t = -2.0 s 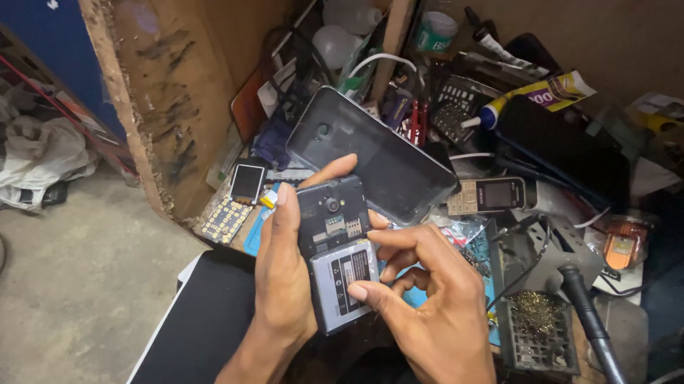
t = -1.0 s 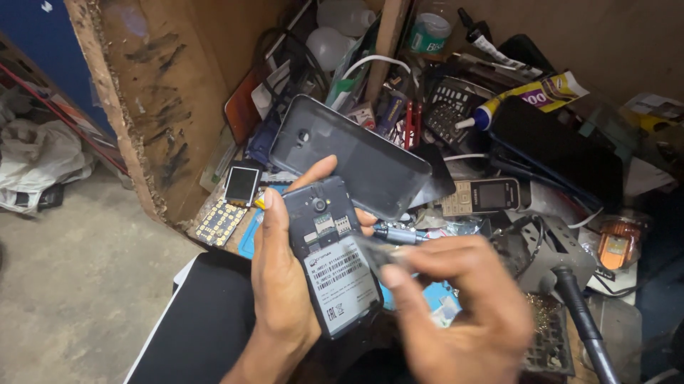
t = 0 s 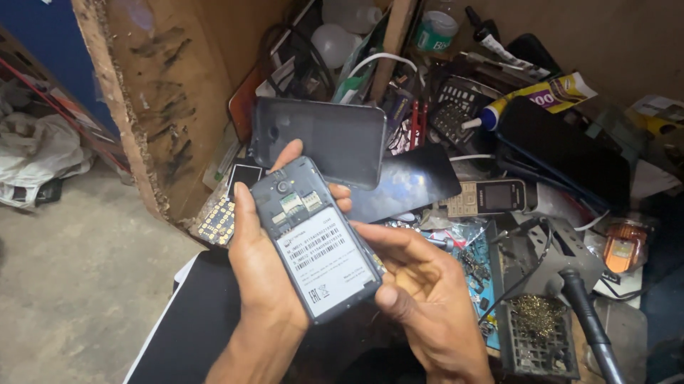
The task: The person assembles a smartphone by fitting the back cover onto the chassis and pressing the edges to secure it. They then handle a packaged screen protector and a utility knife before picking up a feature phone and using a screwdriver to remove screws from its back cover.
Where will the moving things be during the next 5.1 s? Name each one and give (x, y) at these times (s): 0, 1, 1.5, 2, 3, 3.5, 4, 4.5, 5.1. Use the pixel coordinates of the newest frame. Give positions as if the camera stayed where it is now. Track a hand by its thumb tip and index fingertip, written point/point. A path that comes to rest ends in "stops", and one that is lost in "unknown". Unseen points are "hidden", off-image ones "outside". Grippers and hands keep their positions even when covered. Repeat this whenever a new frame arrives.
smartphone body: (313, 240) (314, 237) (301, 233) (313, 241) (326, 232) (350, 270) (334, 256) (318, 266) (303, 230)
grey smartphone back cover: (321, 142) (309, 129) (303, 131) (330, 133) (358, 140) (448, 194) (425, 198) (339, 229) (302, 227)
silver phone battery with black label: (377, 265) (340, 265) (321, 256) (328, 268) (339, 262) (357, 293) (348, 282) (332, 280) hidden
left hand: (231, 185)/(297, 144) (225, 193)/(289, 143) (214, 188)/(284, 141) (226, 192)/(304, 145) (345, 234)/(332, 148) (367, 235)/(376, 187) (354, 238)/(335, 170) (238, 190)/(307, 157) (221, 183)/(279, 143)
right hand: (372, 288)/(358, 231) (321, 294)/(339, 248) (323, 299)/(322, 239) (339, 283)/(350, 235) (382, 245)/(375, 221) (459, 238)/(477, 226) (441, 239)/(455, 239) (385, 269)/(385, 244) (311, 312)/(334, 234)

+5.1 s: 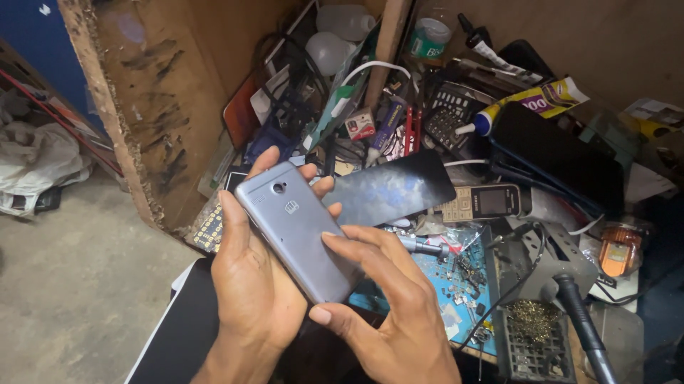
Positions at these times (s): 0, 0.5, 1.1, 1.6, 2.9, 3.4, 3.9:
smartphone body: (299, 237) (298, 237) (332, 239) (365, 250) (396, 233) (349, 231) (327, 226)
grey smartphone back cover: (298, 234) (296, 235) (332, 237) (365, 250) (396, 233) (349, 231) (327, 226)
left hand: (216, 191)/(275, 150) (212, 189)/(276, 142) (276, 198)/(301, 156) (311, 212)/(329, 198) (340, 233)/(343, 215) (306, 216)/(305, 197) (307, 215)/(314, 211)
right hand: (308, 320)/(330, 241) (362, 258)/(353, 228) (413, 239)/(377, 225) (436, 253)/(412, 230) (465, 247)/(441, 229) (403, 253)/(387, 238) (382, 257)/(373, 230)

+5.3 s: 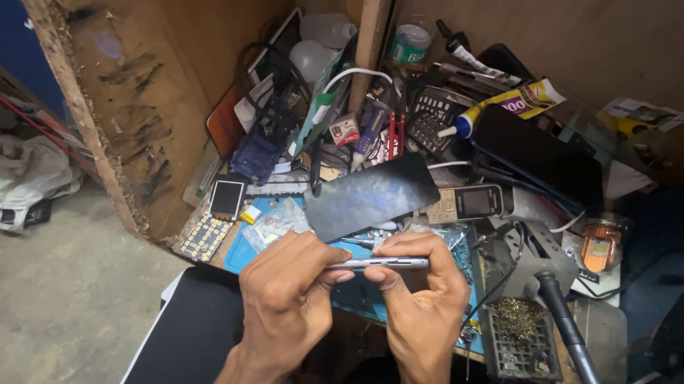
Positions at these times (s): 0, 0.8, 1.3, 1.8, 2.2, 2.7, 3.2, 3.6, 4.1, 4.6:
smartphone body: (363, 263) (363, 264) (367, 265) (373, 259) (384, 262) (390, 270) (394, 285) (393, 287) (393, 279) (390, 276)
grey smartphone back cover: (363, 265) (363, 265) (367, 266) (373, 260) (384, 263) (390, 271) (394, 286) (393, 288) (393, 280) (390, 277)
left hand: (342, 267)/(340, 257) (337, 265)/(337, 255) (345, 263)/(344, 245) (361, 256)/(353, 251) (362, 264)/(364, 261) (373, 272)/(366, 264) (377, 293)/(372, 280) (377, 294)/(370, 287) (387, 296)/(373, 276) (386, 285)/(369, 270)
right hand: (364, 263)/(387, 252) (392, 266)/(375, 251) (394, 268)/(386, 254) (384, 268)/(383, 247) (388, 267)/(392, 255) (398, 272)/(401, 260) (392, 287)/(395, 272) (389, 289)/(395, 274) (397, 284)/(386, 260) (397, 273)/(386, 262)

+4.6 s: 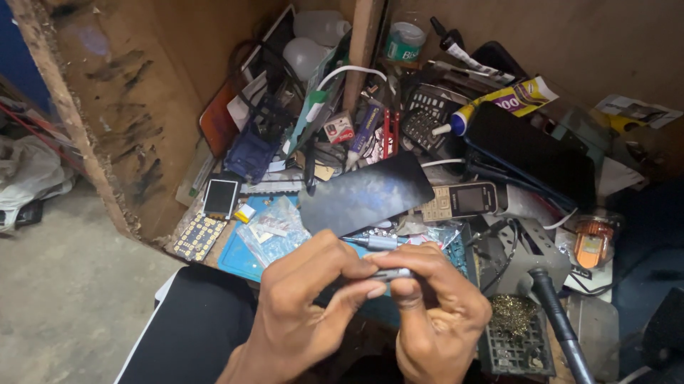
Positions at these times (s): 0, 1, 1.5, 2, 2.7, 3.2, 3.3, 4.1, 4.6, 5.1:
smartphone body: (385, 274) (351, 241) (341, 252) (357, 240) (354, 252) (374, 251) (365, 251) (340, 256) (378, 245) (376, 251)
grey smartphone back cover: (385, 275) (351, 243) (341, 252) (357, 242) (354, 255) (374, 253) (365, 253) (340, 256) (378, 245) (376, 253)
left hand: (381, 283)/(364, 268) (309, 246)/(301, 210) (315, 243)/(312, 227) (333, 253)/(323, 238) (329, 253)/(321, 238) (327, 254)/(318, 227) (317, 243)/(308, 230) (318, 247)/(301, 264) (349, 260)/(343, 251) (343, 258)/(341, 239)
right hand: (392, 272)/(381, 260) (403, 251)/(401, 234) (363, 259)/(362, 244) (376, 248)/(377, 224) (381, 268)/(400, 240) (391, 260)/(410, 251) (381, 258)/(399, 249) (344, 262)/(343, 245) (391, 254)/(386, 237) (406, 254)/(411, 233)

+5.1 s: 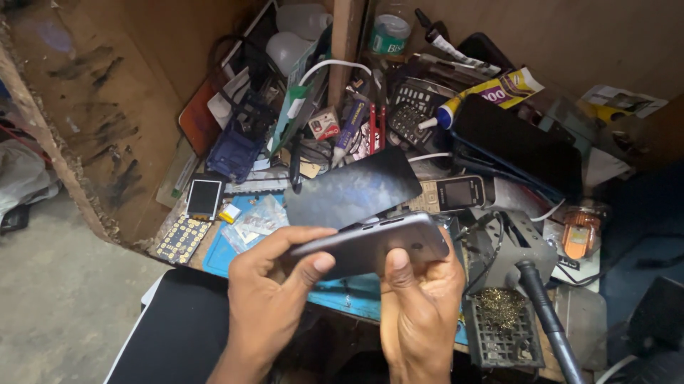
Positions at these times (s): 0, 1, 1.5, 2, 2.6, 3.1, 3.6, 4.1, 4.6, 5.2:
smartphone body: (366, 247) (346, 246) (341, 241) (341, 243) (359, 240) (351, 250) (331, 218) (364, 216) (266, 166) (252, 47)
grey smartphone back cover: (366, 250) (346, 248) (341, 244) (341, 246) hidden hidden hidden hidden hidden (244, 47)
left hand: (332, 255)/(331, 237) (296, 245)/(298, 238) (289, 244)/(296, 228) (232, 229)/(315, 229) (307, 299)/(305, 214) (308, 266)/(310, 245) (295, 249)/(289, 221) (328, 262)/(320, 212) (256, 233)/(234, 203) (246, 107)/(235, 80)
right hand: (396, 250)/(401, 228) (426, 252)/(389, 229) (427, 257)/(402, 218) (412, 256)/(392, 235) (418, 238)/(413, 187) (401, 240)/(399, 198) (350, 250)/(348, 237) (387, 246)/(385, 223) (365, 242)/(359, 217) (351, 251)/(339, 235)

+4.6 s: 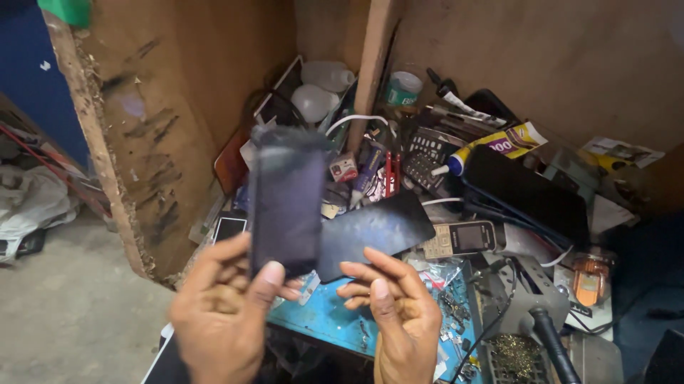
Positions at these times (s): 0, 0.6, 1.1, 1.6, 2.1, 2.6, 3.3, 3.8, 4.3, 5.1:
smartphone body: (287, 205) (283, 101) (321, 103) (322, 115) (323, 103) (323, 103) hidden hidden hidden hidden
grey smartphone back cover: hidden (274, 99) (311, 103) hidden hidden hidden hidden hidden hidden hidden
teal-edged white screen protector pack: (333, 121) (333, 121) (333, 121) (333, 121) (333, 121) (330, 124) (293, 89) (300, 106) (293, 90) (297, 92)
clear screen protector pack with green header: (328, 150) (328, 150) (328, 150) (328, 150) (328, 150) (335, 158) (330, 146) (318, 113) (305, 132) (309, 137)
left hand: (274, 268)/(254, 238) (272, 150)/(264, 127) (304, 137)/(296, 112) (309, 143)/(301, 123) (306, 139)/(298, 130) (341, 173)/(313, 143) (322, 172)/(260, 90) (307, 158)/(299, 157) (283, 133)/(274, 138) (305, 144)/(277, 123)
right hand: (378, 280)/(371, 254) (364, 288)/(351, 271) (364, 289)/(353, 275) (362, 287)/(350, 274) (364, 286)/(352, 274) (366, 286)/(352, 273) (362, 286)/(348, 274) stops

